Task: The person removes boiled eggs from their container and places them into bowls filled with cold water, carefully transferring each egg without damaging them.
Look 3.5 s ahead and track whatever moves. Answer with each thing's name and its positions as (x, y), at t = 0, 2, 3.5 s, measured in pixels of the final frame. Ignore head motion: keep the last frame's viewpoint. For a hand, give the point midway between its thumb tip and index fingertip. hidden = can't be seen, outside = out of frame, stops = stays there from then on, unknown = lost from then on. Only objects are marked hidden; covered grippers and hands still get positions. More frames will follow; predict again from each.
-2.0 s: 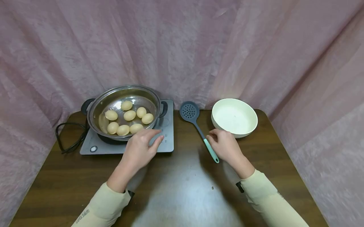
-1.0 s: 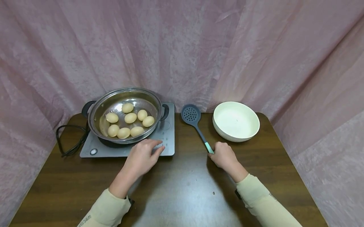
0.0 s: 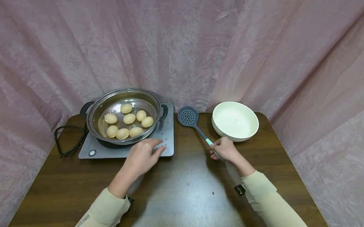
gray slotted spoon with mint handle: (197, 128) (186, 105) hidden
right hand: (208, 147) (211, 127) unknown

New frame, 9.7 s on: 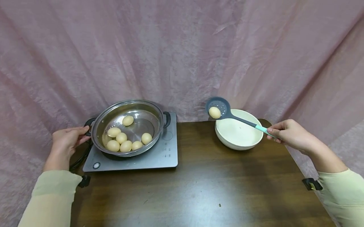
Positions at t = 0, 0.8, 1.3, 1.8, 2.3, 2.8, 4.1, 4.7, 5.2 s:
gray slotted spoon with mint handle: (234, 117) (252, 124) (252, 127) (250, 125) (251, 123) (249, 122) (247, 117) (241, 115) (225, 110)
boiled egg: (214, 112) (233, 119) (233, 123) (232, 123) (232, 122) (231, 122) (223, 131) stops
right hand: (264, 132) (279, 141) (278, 143) (277, 141) (277, 140) (276, 139) (274, 136) (268, 133) (254, 126)

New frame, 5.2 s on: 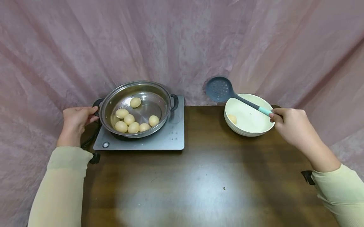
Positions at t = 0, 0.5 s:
gray slotted spoon with mint handle: (237, 97) (197, 88)
right hand: (267, 115) (230, 103)

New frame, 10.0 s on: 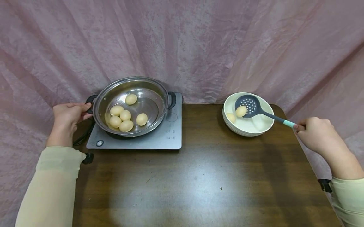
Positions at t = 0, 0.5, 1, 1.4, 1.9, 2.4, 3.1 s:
gray slotted spoon with mint handle: (263, 112) (263, 113) (263, 112) (263, 111) (265, 109) (255, 106) (203, 84)
boiled egg: (241, 111) (241, 112) (241, 112) (236, 114) (232, 112) stops
right hand: (293, 129) (294, 132) (295, 131) (293, 130) (295, 129) (287, 125) (237, 102)

